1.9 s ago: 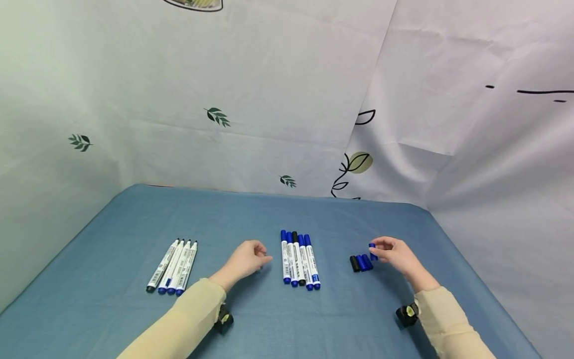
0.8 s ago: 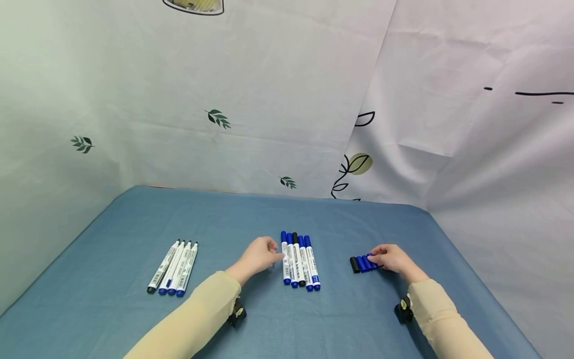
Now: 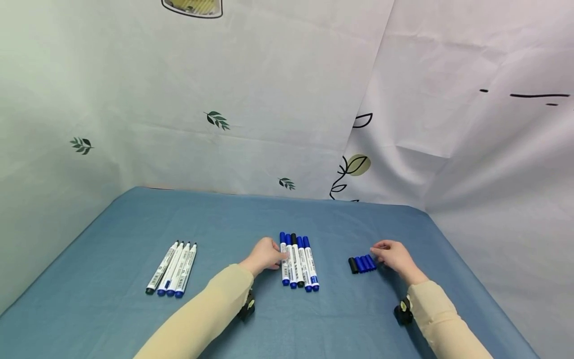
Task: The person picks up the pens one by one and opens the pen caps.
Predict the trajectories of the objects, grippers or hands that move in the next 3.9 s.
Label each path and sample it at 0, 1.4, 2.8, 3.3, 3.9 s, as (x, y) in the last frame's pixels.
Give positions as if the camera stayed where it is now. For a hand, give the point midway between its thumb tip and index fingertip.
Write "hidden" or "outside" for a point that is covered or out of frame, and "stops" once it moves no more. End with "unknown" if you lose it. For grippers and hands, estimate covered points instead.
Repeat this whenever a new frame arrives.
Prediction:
white marker with blue end: (284, 263) (284, 263) (273, 266) (278, 276) (276, 289)
blue marker cap: (283, 237) (283, 237) (284, 240) (297, 250) (304, 269)
left hand: (278, 259) (279, 261) (272, 263) (279, 275) (283, 283)
right hand: (371, 252) (353, 248) (330, 258) (313, 259) (299, 271)

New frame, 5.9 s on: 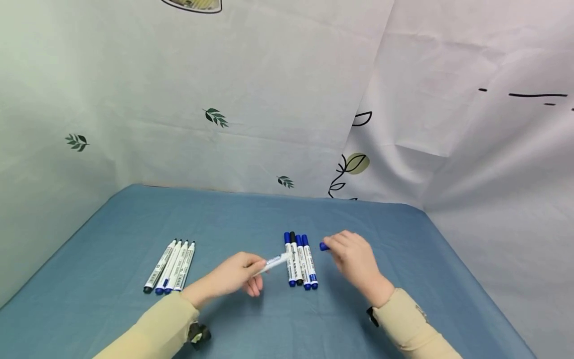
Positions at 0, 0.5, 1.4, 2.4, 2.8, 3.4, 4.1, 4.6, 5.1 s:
white marker with blue end: (267, 266) (261, 262) (245, 263) (218, 265) (206, 267) (195, 267) (192, 270) (192, 272) (188, 272)
blue marker cap: (325, 246) (325, 248) (327, 255) (327, 256) (326, 257) stops
left hand: (265, 273) (259, 269) (243, 267) (211, 266) (199, 268) (187, 271) (185, 272) stops
right hand: (320, 250) (318, 252) (320, 259) (319, 262) stops

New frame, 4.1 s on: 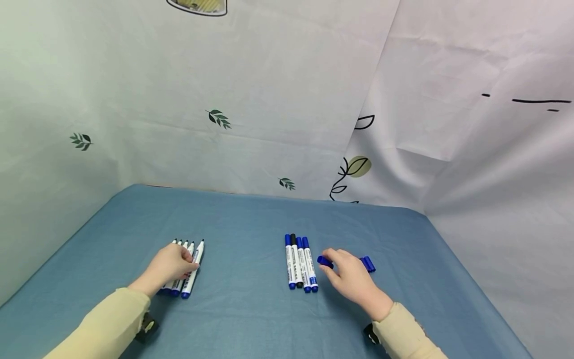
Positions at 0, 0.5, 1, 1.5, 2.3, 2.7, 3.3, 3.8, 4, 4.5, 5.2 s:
blue marker cap: (325, 261) (325, 262) (324, 263) (325, 263) (328, 263) (331, 264) (368, 243) (377, 257) (377, 260) stops
left hand: (185, 272) (185, 271) (183, 270) (183, 270) (209, 262) (241, 260) (271, 257) (282, 259) (283, 258) (288, 263) (289, 264)

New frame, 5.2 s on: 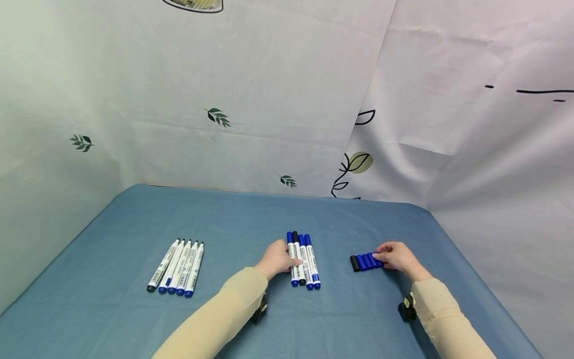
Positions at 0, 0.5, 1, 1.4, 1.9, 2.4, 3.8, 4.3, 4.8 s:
white marker with blue end: (292, 263) (292, 263) (289, 262) (284, 260) (280, 264) (278, 267) (285, 264) (286, 267) (240, 246)
blue marker cap: (290, 237) (290, 237) (290, 236) (292, 233) (297, 241) (303, 243) (312, 262) (312, 264) (366, 237)
left hand: (292, 262) (289, 261) (285, 260) (281, 257) (277, 261) (277, 260) (284, 270) (283, 274) (238, 253)
right hand: (374, 257) (377, 253) (377, 248) (366, 245) (345, 250) (324, 250) (305, 267) (308, 262) (364, 235)

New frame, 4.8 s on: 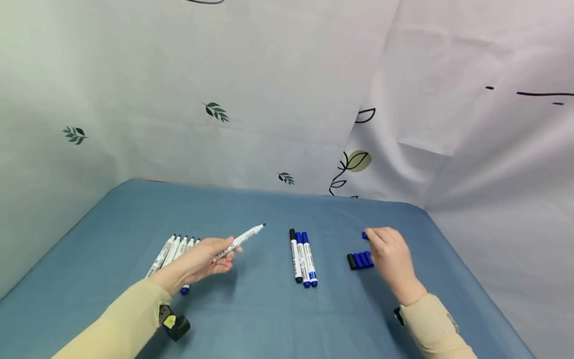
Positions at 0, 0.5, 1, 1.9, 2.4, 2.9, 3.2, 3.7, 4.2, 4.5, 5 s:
white marker with blue end: (238, 243) (241, 254) (231, 251) (209, 257) (201, 261) (198, 264) stops
blue marker cap: (365, 235) (350, 242) (348, 246) (348, 251) stops
left hand: (236, 251) (239, 261) (229, 259) (201, 262) (192, 267) stops
right hand: (363, 234) (349, 243) (346, 248) unknown

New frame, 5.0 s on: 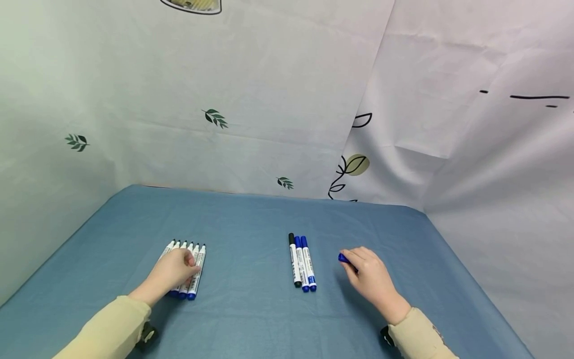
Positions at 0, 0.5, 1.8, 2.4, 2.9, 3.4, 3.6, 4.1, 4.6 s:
blue marker cap: (344, 258) (346, 258) (353, 253) (372, 244) (383, 250) (384, 258) (382, 261) stops
left hand: (188, 273) (197, 270) (252, 264) (271, 265) (282, 263) (289, 262) (289, 261) (291, 265) (294, 266)
right hand: (338, 261) (339, 261) (347, 258) (371, 246) (380, 247) (382, 256) (380, 258) stops

